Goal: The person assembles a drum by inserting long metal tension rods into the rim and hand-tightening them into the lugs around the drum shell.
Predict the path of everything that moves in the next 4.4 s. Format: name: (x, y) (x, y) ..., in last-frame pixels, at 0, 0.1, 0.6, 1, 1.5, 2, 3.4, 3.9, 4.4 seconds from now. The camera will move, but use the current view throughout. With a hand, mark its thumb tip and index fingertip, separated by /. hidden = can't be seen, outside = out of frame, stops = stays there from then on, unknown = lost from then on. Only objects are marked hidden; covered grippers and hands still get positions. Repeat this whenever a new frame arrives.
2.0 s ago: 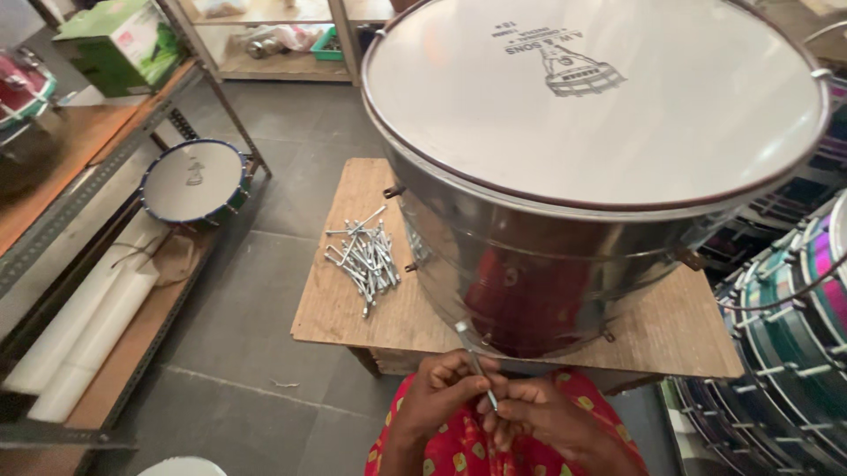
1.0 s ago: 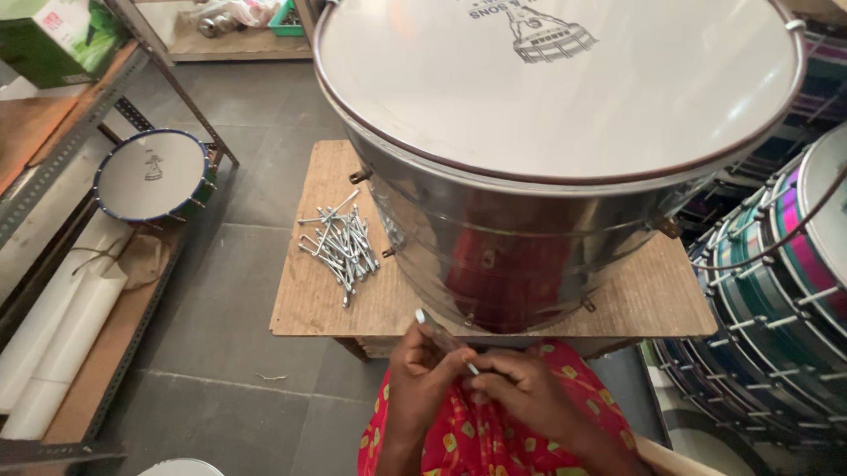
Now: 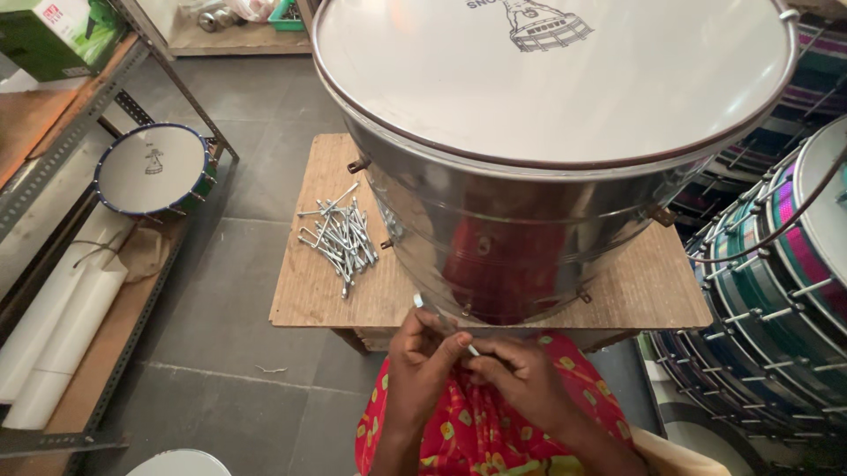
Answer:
hooked metal tension rod: (447, 327) (454, 326) (461, 322) (466, 319) (456, 328) (422, 275) (483, 207) stops
left hand: (464, 334)/(455, 324) (464, 338)/(455, 324) (460, 342)/(461, 322) (461, 340)/(464, 317) (469, 335)/(457, 329) (443, 288)/(436, 255) (480, 224)/(476, 220) (486, 218)/(479, 145) (491, 191)/(490, 148)
right hand: (480, 361)/(468, 352) (480, 362)/(465, 358) (482, 364)/(467, 368) (485, 364)/(469, 367) (483, 365)/(469, 355) (489, 363)/(479, 356) (529, 345)/(511, 340) (595, 217)/(598, 159) (544, 208)/(551, 155)

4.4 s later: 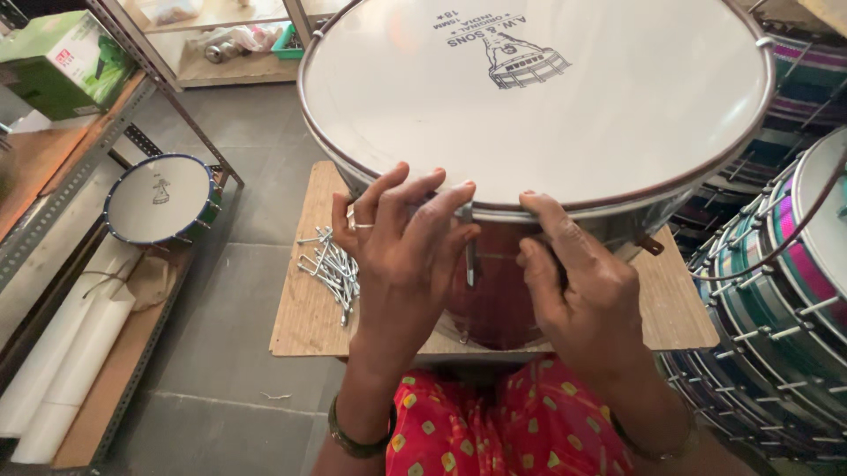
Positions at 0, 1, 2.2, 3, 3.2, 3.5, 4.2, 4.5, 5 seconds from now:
left hand: (474, 229)/(470, 188) (485, 217)/(471, 196) (490, 213)/(476, 196) stops
right hand: (528, 245)/(532, 193) (529, 252)/(539, 210) (485, 298)/(471, 298) (490, 292)/(470, 301) (486, 290)/(479, 317) (480, 288)/(481, 321) (487, 293)/(481, 319) (488, 289)/(480, 312) (497, 289)/(484, 315)

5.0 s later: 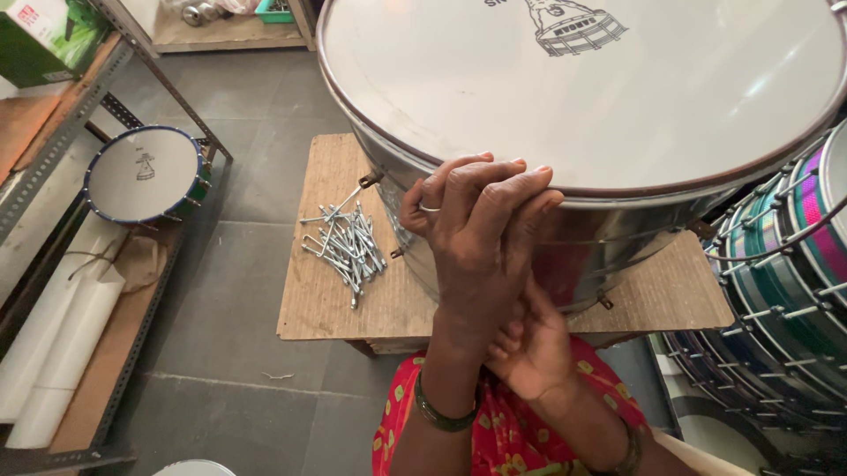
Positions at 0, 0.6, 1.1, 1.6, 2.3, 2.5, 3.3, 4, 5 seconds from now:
right hand: (532, 278)/(520, 306) (525, 280)/(520, 315) (506, 303)/(516, 303) (507, 310)/(530, 317) (551, 274)/(558, 294) (505, 301)/(533, 318) (542, 280)/(555, 298) (531, 283)/(522, 322) (526, 284)/(515, 297)

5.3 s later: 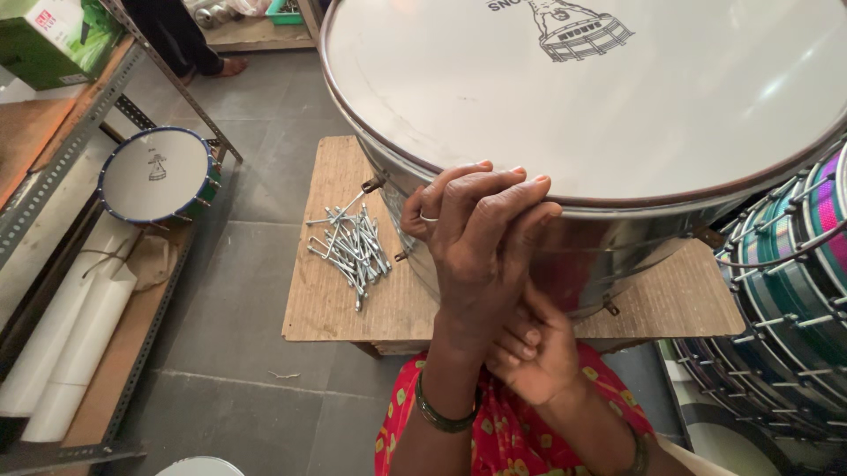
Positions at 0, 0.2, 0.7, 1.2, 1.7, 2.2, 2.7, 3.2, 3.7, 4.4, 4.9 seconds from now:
large steel drum with white head: (572, 156) (569, 154) (573, 157) (573, 158) (578, 159) (577, 161) (579, 163) (588, 167) (588, 167) (564, 151) (562, 145)
left hand: (560, 211)/(542, 182) (561, 210)/(543, 183) (562, 213)/(543, 184) (560, 212)/(543, 184) (558, 212)/(541, 188) (558, 213)/(541, 187) (560, 215)/(544, 189) (564, 208)/(553, 180) (362, 182)/(343, 153) (374, 184)/(366, 191) (444, 248)/(431, 242)
right hand: (529, 281)/(527, 314) (526, 280)/(518, 297) (526, 284)/(524, 312) (527, 285)/(519, 300) (527, 283)/(519, 300) (527, 284)/(518, 300) (528, 284)/(514, 292) (524, 295)/(499, 319) (782, 291)/(739, 294) (517, 335)/(603, 275) (597, 292)/(719, 222)

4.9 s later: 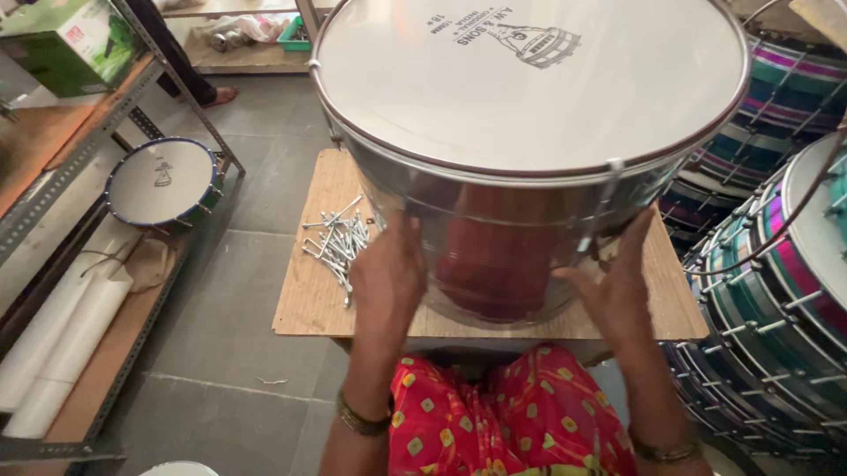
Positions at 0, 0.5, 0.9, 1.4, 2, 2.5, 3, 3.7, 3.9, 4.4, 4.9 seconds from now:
hooked metal tension rod: hidden hidden hidden hidden hidden hidden (317, 219) (499, 355) (510, 349) (467, 343) (451, 332)
left hand: (415, 224)/(405, 221) (459, 262)/(449, 269) (343, 317)/(336, 316) (346, 303)/(338, 302) (330, 258)/(325, 257) (360, 258)/(357, 257) (316, 223)/(308, 224) (446, 320)/(448, 328) (458, 328)/(462, 340) (462, 349)/(471, 341) (457, 359)/(461, 325)
right hand: (552, 272)/(652, 209) (585, 263)/(605, 246) (520, 345)/(527, 330) (515, 370)/(516, 349) (516, 375)/(516, 352) (516, 378)/(512, 351) (516, 380)/(510, 354) (464, 346)/(461, 308) (475, 344)/(462, 326) (468, 374)/(464, 371) (473, 373)/(467, 384)

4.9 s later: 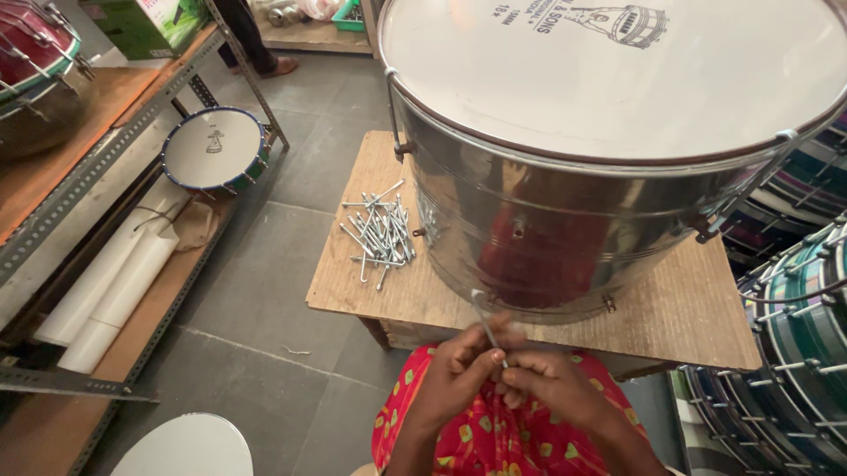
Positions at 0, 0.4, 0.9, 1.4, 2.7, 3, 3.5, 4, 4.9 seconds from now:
hooked metal tension rod: (490, 328) (488, 321) (492, 329) (491, 335) (506, 320) (503, 329) (504, 324) (474, 289) (520, 194)
left hand: (496, 356)/(503, 322) (490, 341)/(493, 321) (488, 335)/(493, 314) (495, 332)/(490, 322) (508, 332)/(513, 312) (515, 331)/(493, 324) (509, 337)/(520, 308) (486, 296)/(485, 282) (519, 207)/(521, 173)
right hand: (507, 372)/(499, 382) (511, 364)/(501, 378) (514, 368)/(506, 383) (518, 369)/(508, 383) (521, 371)/(505, 381) (515, 370)/(511, 366) (519, 375)/(512, 372) (521, 369)/(520, 359) (532, 365)/(528, 353)

